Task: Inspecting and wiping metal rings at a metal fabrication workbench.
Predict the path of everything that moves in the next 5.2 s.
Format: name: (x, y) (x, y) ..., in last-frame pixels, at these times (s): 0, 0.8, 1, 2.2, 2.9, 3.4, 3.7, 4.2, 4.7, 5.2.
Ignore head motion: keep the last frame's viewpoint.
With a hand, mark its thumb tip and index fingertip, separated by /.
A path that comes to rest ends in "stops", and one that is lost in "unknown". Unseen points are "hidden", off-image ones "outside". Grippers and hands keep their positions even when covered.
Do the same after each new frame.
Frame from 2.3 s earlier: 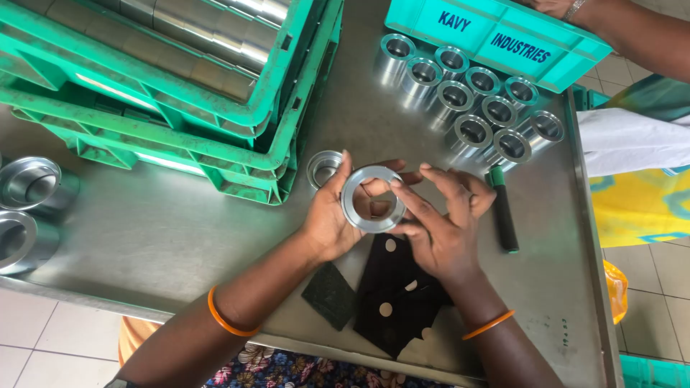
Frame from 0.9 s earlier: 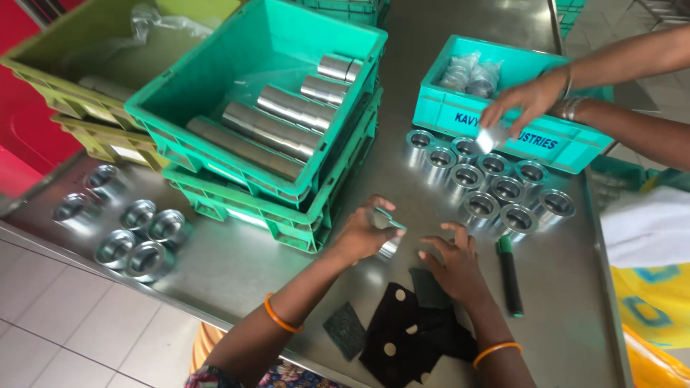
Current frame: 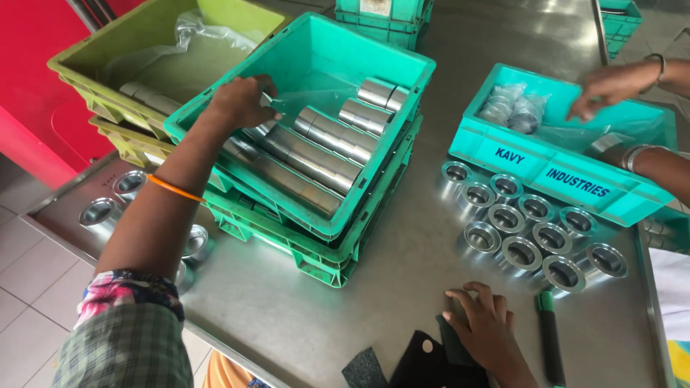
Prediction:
shiny metal ring: (481, 240) (481, 240) (481, 240) (451, 285) (445, 283) (420, 263) (209, 84) hidden hidden hidden
left hand: (276, 120)/(272, 96) (244, 129)/(237, 120) (342, 160)/(336, 143) (435, 311)/(447, 297) (437, 316)/(442, 296) (418, 297)/(428, 289) (229, 100)/(223, 92) (164, 93)/(155, 62) unknown
right hand: (444, 318)/(448, 292) (441, 318)/(447, 293) (444, 318)/(450, 292) (451, 289)/(454, 262) (444, 295)/(447, 268) (466, 290)/(462, 275) (488, 288)/(493, 276) (516, 324)/(518, 315) (478, 296)/(482, 292) (478, 291)/(511, 262)

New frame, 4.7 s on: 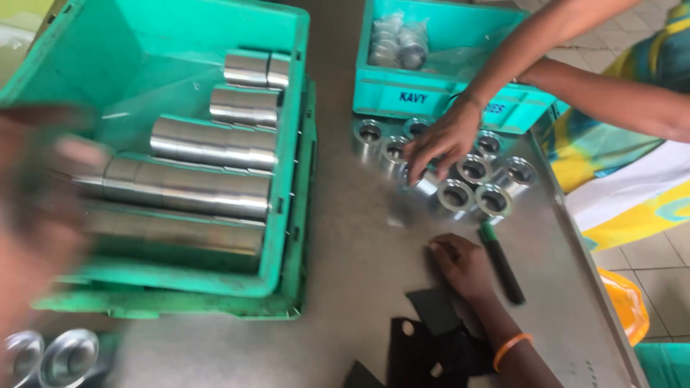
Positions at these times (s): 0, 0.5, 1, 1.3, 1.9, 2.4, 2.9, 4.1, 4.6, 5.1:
shiny metal ring: (455, 198) (455, 198) (418, 236) (417, 265) (418, 273) (425, 276) (411, 279) (374, 273) (380, 299) (353, 261)
right hand: (436, 246)/(436, 240) (436, 243)/(456, 203) (426, 250)/(425, 231) (421, 261)/(411, 241) (416, 274)/(406, 248) (418, 276)/(409, 255) (421, 276)/(411, 250) (397, 318)/(386, 295) (382, 378)/(367, 335) (407, 287)/(399, 275)

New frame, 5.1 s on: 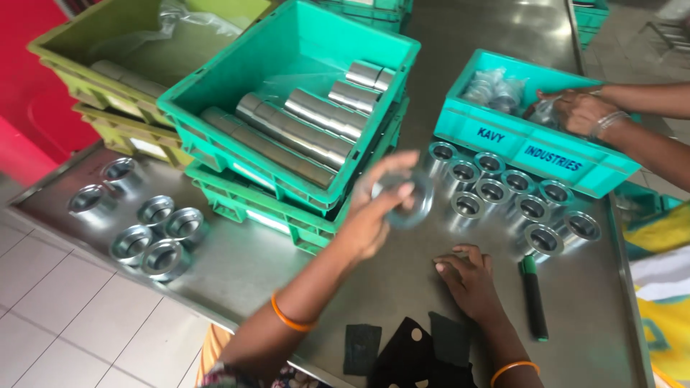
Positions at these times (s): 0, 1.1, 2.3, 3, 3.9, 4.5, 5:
shiny metal ring: (466, 207) (466, 207) (448, 268) (447, 263) (438, 256) (418, 248) (421, 249)
black polka-dot cloth: (415, 360) (415, 360) (415, 360) (415, 360) (415, 360) (415, 360) (417, 339)
left hand: (407, 190)/(411, 160) (248, 91)/(237, 74) (443, 296)/(447, 276) (442, 291)/(444, 271) (437, 285)/(444, 257) (419, 270)/(423, 263) (428, 282)/(428, 266)
right hand: (440, 268)/(437, 260) (435, 284)/(440, 263) (449, 275)/(444, 255) (444, 272)/(442, 250) (436, 267)/(424, 285) (427, 300)/(424, 285) (426, 299)/(425, 269)

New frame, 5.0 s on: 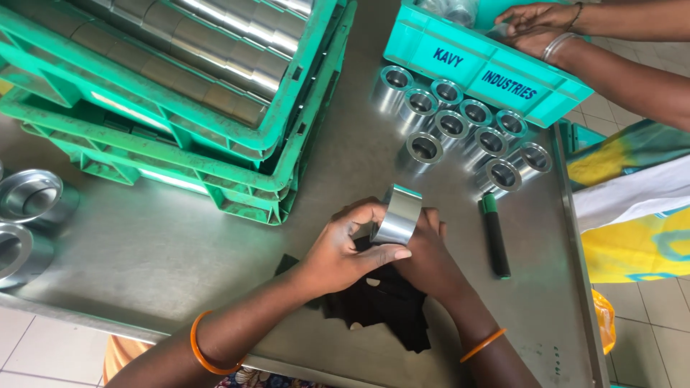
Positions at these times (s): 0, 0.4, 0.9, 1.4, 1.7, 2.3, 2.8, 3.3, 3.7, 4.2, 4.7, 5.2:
shiny metal ring: (398, 216) (408, 224) (411, 231) (388, 215) (382, 214) (374, 218) (372, 236) (370, 232) (363, 231) (358, 220) (340, 182) (340, 182)
shiny metal ring: (423, 151) (423, 151) (423, 151) (423, 151) (423, 151) (423, 151) (423, 151) (423, 151) (423, 151) (423, 151) (430, 178) (414, 216)
left hand: (404, 253)/(400, 231) (410, 258)/(408, 241) (418, 267)/(416, 244) (361, 199)/(380, 202) (354, 197)/(376, 202) (343, 186)/(385, 201) (362, 190)/(403, 193) (358, 191)/(381, 177) (361, 216)/(369, 154) (375, 241)/(373, 169) (377, 243)/(394, 221) (408, 244)/(413, 229)
right hand: (385, 258)/(381, 224) (404, 228)/(394, 202) (409, 230)/(403, 203) (400, 224)/(399, 190) (414, 215)/(396, 191) (380, 251)/(386, 209) (381, 267)/(386, 222) (362, 301)/(351, 257) (414, 244)/(395, 281) (426, 217)/(422, 200) (413, 194)/(424, 179) (418, 208)/(409, 182)

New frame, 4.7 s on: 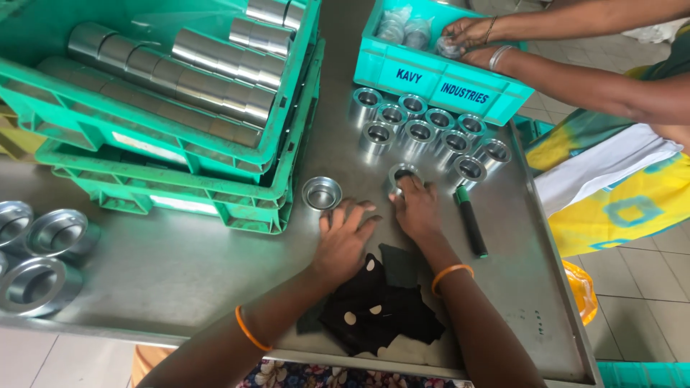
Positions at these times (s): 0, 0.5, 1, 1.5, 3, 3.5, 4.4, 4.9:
shiny metal ring: (404, 179) (387, 203) (391, 198) (387, 198) (392, 253) (391, 247) (389, 260) (399, 256)
dark green abrasive pad: (399, 266) (399, 266) (399, 266) (399, 266) (373, 214) (392, 227) hidden hidden
left hand: (364, 238)/(376, 217) (387, 231)/(391, 219) (388, 234)/(390, 211) (387, 235)/(388, 210) (403, 270)/(408, 262) (404, 283)/(403, 264) (400, 281)/(404, 263) (410, 279)/(413, 260)
right hand: (394, 196)/(402, 182) (395, 203)/(384, 181) (389, 207)/(379, 180) (386, 204)/(378, 176) (366, 229)/(370, 208) (407, 188)/(372, 206) (339, 231)/(338, 217) (357, 229)/(351, 221)

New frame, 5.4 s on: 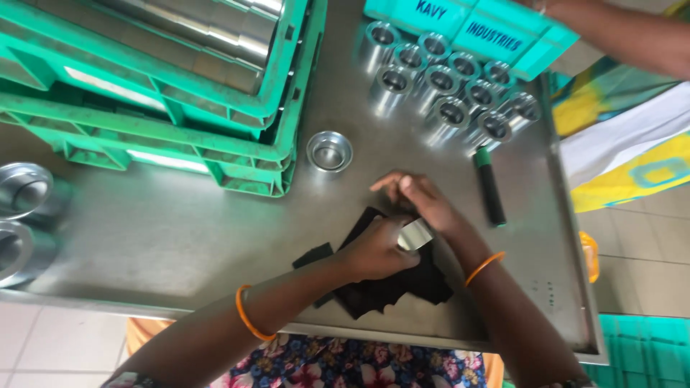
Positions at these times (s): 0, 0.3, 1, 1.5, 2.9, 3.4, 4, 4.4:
shiny metal ring: (414, 235) (414, 236) (414, 238) (405, 234) (409, 242) (414, 241) (414, 192) (414, 186)
left hand: (416, 256)/(416, 237) (417, 250)/(424, 225) (414, 260)/(412, 227) (406, 258)/(414, 237) (401, 270)/(422, 242) (406, 268)/(415, 233) (421, 228)/(424, 207) (417, 221)/(423, 195)
right hand: (394, 190)/(374, 193) (353, 222)/(348, 195) (391, 185)/(368, 182) (387, 172)/(366, 177) (399, 190)/(377, 195) (401, 190)/(385, 191) (408, 190)/(396, 171) (413, 186)/(404, 159)

